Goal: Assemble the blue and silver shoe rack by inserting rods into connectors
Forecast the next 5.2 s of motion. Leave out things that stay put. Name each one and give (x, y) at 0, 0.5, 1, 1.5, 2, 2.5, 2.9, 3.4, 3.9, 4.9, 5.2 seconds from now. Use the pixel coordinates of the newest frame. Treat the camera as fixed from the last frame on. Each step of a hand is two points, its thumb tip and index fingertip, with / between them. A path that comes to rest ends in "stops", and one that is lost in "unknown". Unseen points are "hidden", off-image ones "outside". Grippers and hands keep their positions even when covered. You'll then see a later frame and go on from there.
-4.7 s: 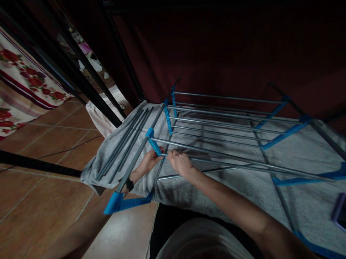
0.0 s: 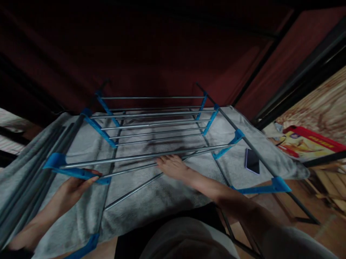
blue and silver shoe rack frame: (159, 135) (163, 134) (166, 137) (167, 134) (167, 135) (165, 134) (166, 133) (165, 133) (166, 133) (164, 136) (164, 137)
silver metal rod: (159, 155) (159, 155) (159, 155) (159, 151) (160, 149) (161, 149) (163, 148) (164, 148) (165, 148) (164, 152) (164, 152)
right hand: (158, 165)/(159, 164) (230, 159)/(230, 154) (237, 143)/(232, 138) (243, 135)/(236, 130) (242, 135)/(235, 132) (234, 142)/(230, 141) (233, 143)/(229, 139) (231, 143)/(228, 135) (229, 143)/(228, 137) (232, 141)/(228, 141) (226, 143)/(229, 146)

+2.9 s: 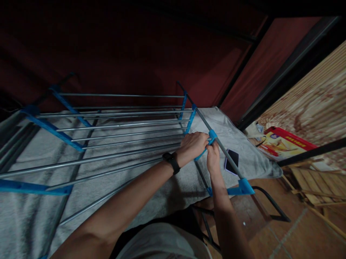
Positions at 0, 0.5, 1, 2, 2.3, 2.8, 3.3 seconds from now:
silver metal rod: (127, 153) (127, 153) (127, 153) (123, 159) stops
left hand: (207, 142)/(207, 143) (207, 143)/(207, 144) (207, 143)/(205, 145) (200, 150)/(203, 147) (202, 152)/(203, 150) (204, 151)/(206, 147) (200, 155)/(203, 148)
right hand: (208, 146)/(205, 141) (207, 146)/(205, 138) (204, 146)/(204, 139) (210, 143)/(206, 144) (205, 145)/(207, 148) (205, 143)/(206, 145) (206, 148)/(199, 147)

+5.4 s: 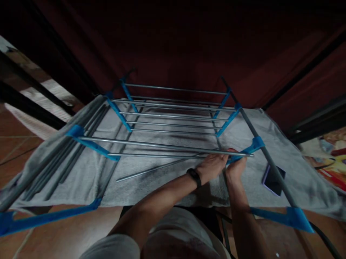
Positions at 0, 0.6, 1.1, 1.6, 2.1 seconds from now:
silver metal rod: (169, 147) (169, 147) (169, 147) (169, 147) (162, 144)
left hand: (222, 165)/(228, 158) (111, 162)/(104, 157) (112, 158)/(112, 158) (128, 170)/(120, 157) (246, 153)/(250, 150)

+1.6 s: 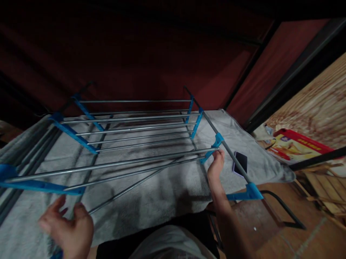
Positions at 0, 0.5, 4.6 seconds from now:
silver metal rod: (138, 161) (132, 158) (147, 159)
left hand: (93, 199)/(79, 187) (210, 150)/(214, 146) unknown
right hand: (217, 152)/(215, 148) (214, 146)/(212, 142) (204, 157)/(204, 154)

